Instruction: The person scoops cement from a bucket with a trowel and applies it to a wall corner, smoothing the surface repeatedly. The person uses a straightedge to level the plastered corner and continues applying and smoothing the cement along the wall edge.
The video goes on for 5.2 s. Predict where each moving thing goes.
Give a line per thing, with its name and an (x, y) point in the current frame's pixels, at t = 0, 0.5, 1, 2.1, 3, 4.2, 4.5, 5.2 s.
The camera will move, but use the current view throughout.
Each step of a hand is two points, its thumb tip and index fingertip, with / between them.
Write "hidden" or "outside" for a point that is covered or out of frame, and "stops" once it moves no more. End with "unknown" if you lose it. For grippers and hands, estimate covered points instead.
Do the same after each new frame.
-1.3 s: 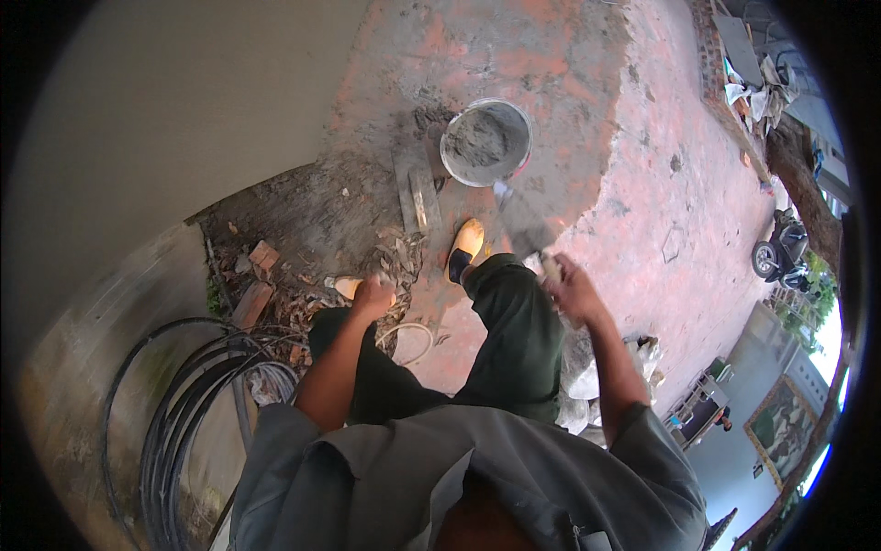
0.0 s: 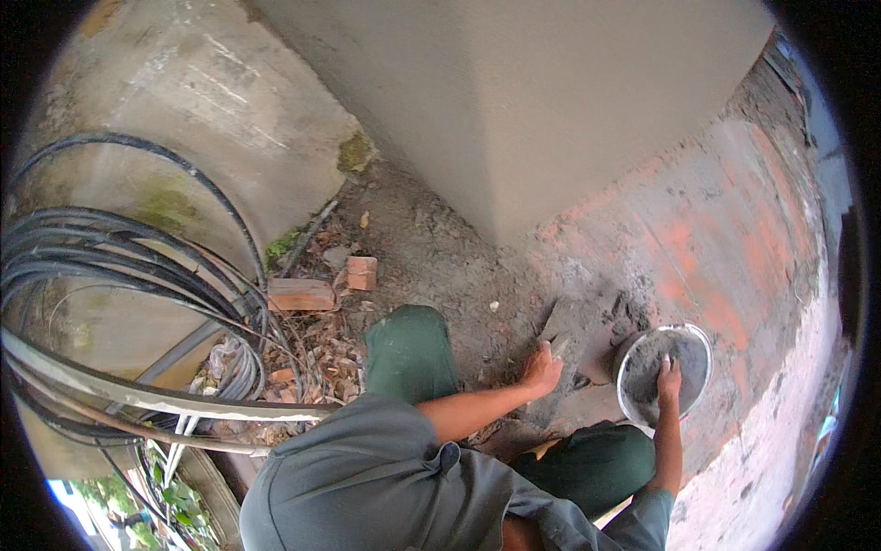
rectangular plastering float with handle: (559, 358) (598, 342) (603, 364) (523, 380) (379, 206) (363, 97) (341, 59) (298, 190)
pointed metal trowel: (666, 361) (630, 373) hidden hidden hidden hidden hidden hidden
left hand: (558, 357)/(544, 347) (589, 319)/(591, 332) (597, 335)/(599, 345) (522, 380)/(547, 378) (372, 202)/(388, 196) (342, 92)/(353, 97) (312, 54)/(323, 56) (272, 184)/(294, 181)
right hand: (663, 356)/(671, 355) (624, 370)/(616, 370) (681, 358)/(671, 349) (712, 289)/(712, 277) (719, 393)/(717, 391) (692, 425)/(688, 417) (686, 407)/(682, 400) (631, 349)/(647, 345)

